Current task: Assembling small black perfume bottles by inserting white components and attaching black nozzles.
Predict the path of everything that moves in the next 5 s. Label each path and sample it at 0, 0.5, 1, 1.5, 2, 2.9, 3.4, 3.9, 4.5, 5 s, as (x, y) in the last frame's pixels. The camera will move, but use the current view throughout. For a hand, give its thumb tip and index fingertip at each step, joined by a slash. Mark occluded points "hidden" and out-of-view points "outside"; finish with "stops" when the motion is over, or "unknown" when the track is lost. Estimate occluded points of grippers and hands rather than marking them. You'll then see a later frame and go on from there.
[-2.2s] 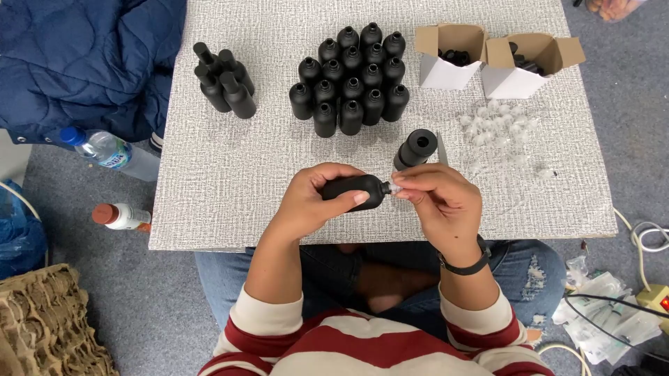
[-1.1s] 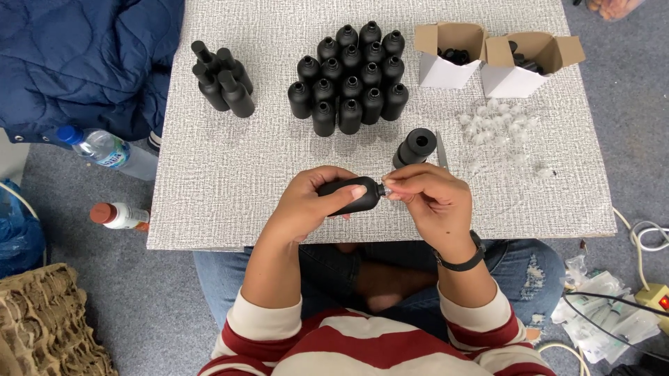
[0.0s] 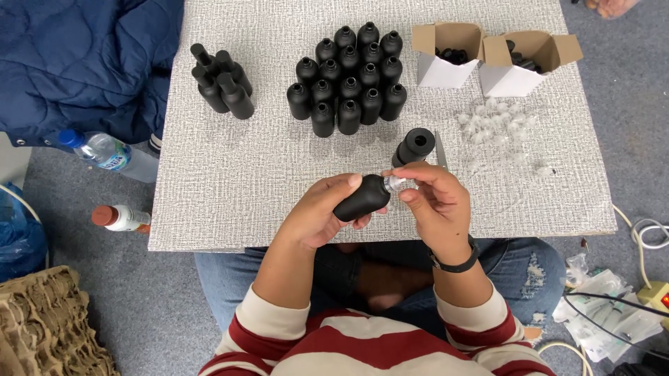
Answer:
black perfume bottle: (362, 198) (369, 201) (372, 194) (367, 184) (369, 189) (368, 193) (368, 199) (361, 198) (359, 199) (348, 171)
white spray pump: (398, 184) (402, 186) (401, 170) (382, 149) (384, 154) (380, 159) (379, 169) (370, 160) (365, 166) (344, 149)
left hand: (355, 175)/(371, 192) (366, 175)/(378, 195) (361, 167)/(383, 190) (373, 187)/(367, 141) (375, 190)/(377, 145) (373, 185)/(374, 157) (374, 185)/(375, 164) (368, 169)/(367, 161) (357, 164)/(364, 164) (355, 163)/(340, 146)
right hand: (399, 191)/(395, 175) (400, 186)/(400, 180) (403, 173)/(396, 159) (383, 196)/(399, 146) (355, 217)/(392, 153) (352, 227)/(390, 157) (350, 233)/(383, 163) (346, 228)/(371, 164) (347, 230)/(368, 165) (437, 101)/(443, 80)

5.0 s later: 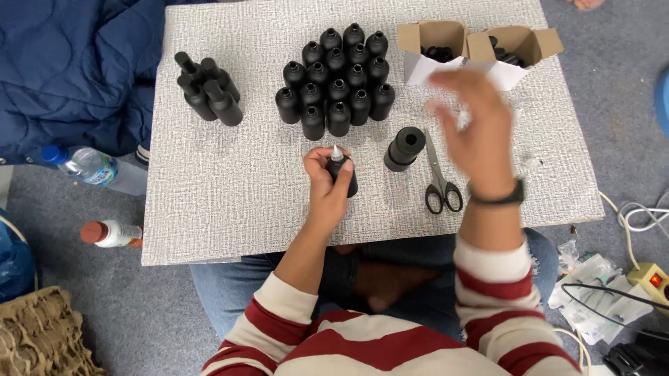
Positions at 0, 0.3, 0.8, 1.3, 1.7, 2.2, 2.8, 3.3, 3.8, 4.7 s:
white spray pump: (337, 154) (353, 163) (352, 164) (352, 164) (352, 166) (352, 166) (351, 166) (348, 175) hidden hidden
left hand: (348, 167)/(332, 151) (368, 175)/(348, 162) (365, 178)/(347, 161) (364, 178)/(348, 161) (365, 180)/(348, 163) (366, 180)/(349, 163) (363, 180)/(348, 163) (322, 168)/(327, 148) (357, 166)/(367, 154) (361, 175)/(366, 163)
right hand: (427, 104)/(431, 83) (456, 32)/(447, 24) (434, 43)/(432, 46) (434, 43)/(428, 45) (439, 59)/(430, 53) (441, 50)/(429, 54) (414, 19)/(407, 14) (345, 118)/(326, 118) (357, 174)/(377, 140) (370, 184)/(383, 179)

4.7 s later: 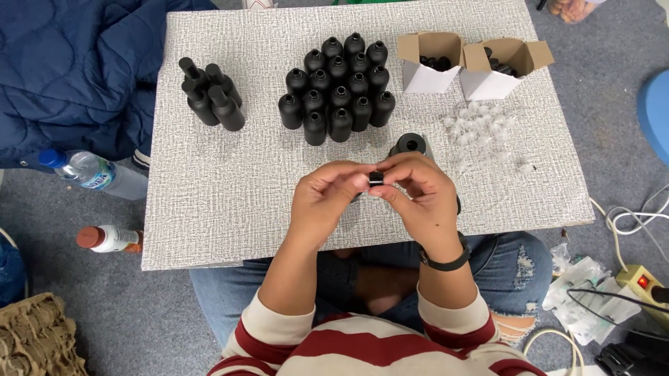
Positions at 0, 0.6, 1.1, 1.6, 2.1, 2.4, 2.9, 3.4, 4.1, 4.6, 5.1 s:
black perfume bottle: hidden hidden (350, 185) (347, 176) (342, 177) (340, 180) (337, 184) (335, 187) (340, 188) (336, 183) (340, 186)
white spray pump: hidden hidden (354, 179) (355, 154) (370, 162) (370, 166) (370, 176) (367, 180) (371, 181) (374, 173) (373, 181)
small glossy black collar: (375, 179) (373, 182) (410, 157) (410, 138) (398, 151) (395, 159) (385, 176) (377, 180) (382, 180) (399, 163) (383, 180)
left hand: (364, 179)/(368, 167) (366, 183)/(367, 170) (364, 199)/(357, 170) (364, 180)/(355, 146) (358, 177)/(354, 158) (357, 183)/(352, 159) (360, 195)/(349, 166) (356, 198)/(348, 171) (361, 198)/(351, 171) (362, 193)/(344, 163) (365, 200)/(351, 170)
right hand: (372, 188)/(385, 183) (366, 188)/(378, 185) (404, 163)/(427, 149) (407, 151)/(413, 129) (398, 160)/(402, 142) (394, 167)/(396, 152) (378, 181)/(375, 165) (370, 185)/(366, 170) (376, 186)/(374, 168) (403, 171)/(404, 156) (390, 187)/(389, 170)

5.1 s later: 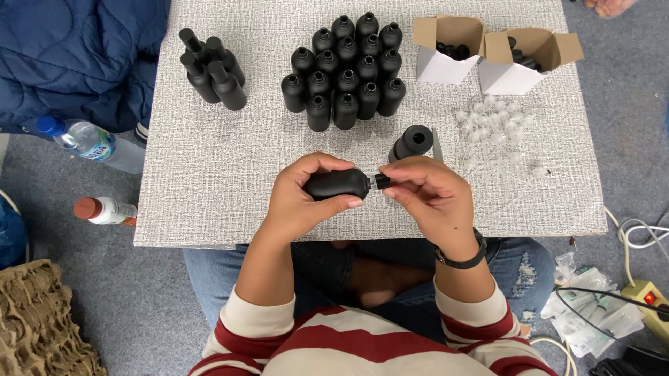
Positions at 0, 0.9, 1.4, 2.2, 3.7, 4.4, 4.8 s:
left hand: (362, 202)/(349, 169) (364, 204)/(355, 176) (365, 205)/(355, 179) (365, 204)/(355, 184) (353, 194)/(349, 184) (359, 198)/(351, 190) (362, 202)/(351, 191)
right hand: (389, 189)/(390, 172) (384, 190)/(382, 172) (381, 190)/(380, 175) (378, 186)/(374, 180) (383, 192)/(382, 170) (382, 188)/(379, 182) (379, 191)/(379, 186)

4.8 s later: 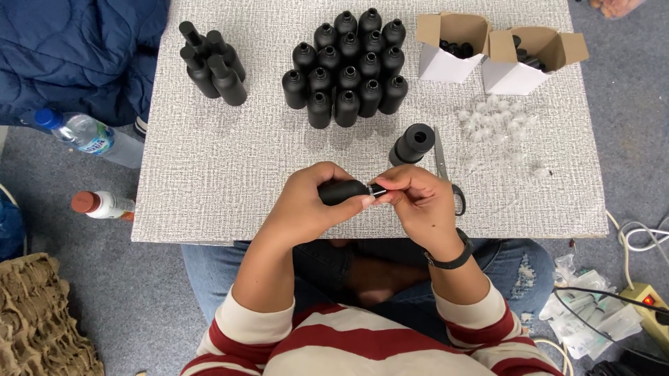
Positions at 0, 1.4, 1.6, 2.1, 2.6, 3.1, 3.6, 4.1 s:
black perfume bottle: (342, 193) (316, 179) (312, 175) (303, 154) (294, 116) (310, 129) (327, 158) (330, 167)
small glossy black collar: (378, 190) (356, 172) (352, 172) (344, 147) (345, 118) (361, 132) hidden hidden
black cylindrical capping tool: (412, 144) (415, 150) (432, 150) (408, 179) (411, 123) (398, 135) (401, 157) (406, 164)
left hand: (363, 202)/(353, 190) (324, 190)/(328, 166) (319, 187)/(324, 164) (309, 158)/(312, 142) (305, 122)/(304, 99) (321, 139)/(318, 112) (339, 179)/(332, 161) (340, 188)/(338, 162)
right hand: (381, 190)/(381, 185) (411, 166)/(424, 129) (427, 165)/(459, 140) (412, 201)/(417, 168) (392, 160)/(400, 103) (389, 164)/(394, 110) (387, 190)/(396, 132) (392, 196)/(398, 135)

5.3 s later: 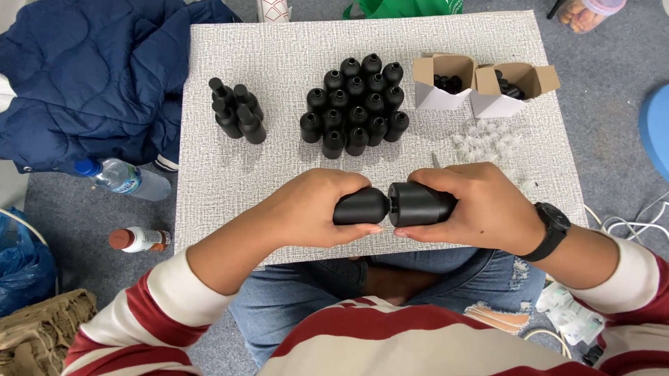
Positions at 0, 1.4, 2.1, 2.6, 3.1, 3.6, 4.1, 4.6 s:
black perfume bottle: (360, 208) (347, 205) (362, 216) (362, 212) (358, 209) (358, 207) (345, 199) (360, 207)
black cylindrical capping tool: (420, 205) (403, 197) (420, 208) (421, 204) (415, 203) (413, 201) (406, 196) (423, 205)
left hand: (371, 229)/(365, 199) (351, 229)/(348, 198) (377, 238)/(369, 212) (370, 239)/(365, 197) (365, 232)/(358, 194) (363, 222)/(368, 186) (360, 218)/(349, 194) (374, 220)/(372, 211)
right hand: (407, 233)/(411, 186) (407, 214)/(398, 175) (415, 224)/(417, 180) (414, 221)/(418, 174) (408, 228)/(410, 179) (404, 225)/(404, 190) (406, 222)/(400, 174) (416, 221)/(424, 173)

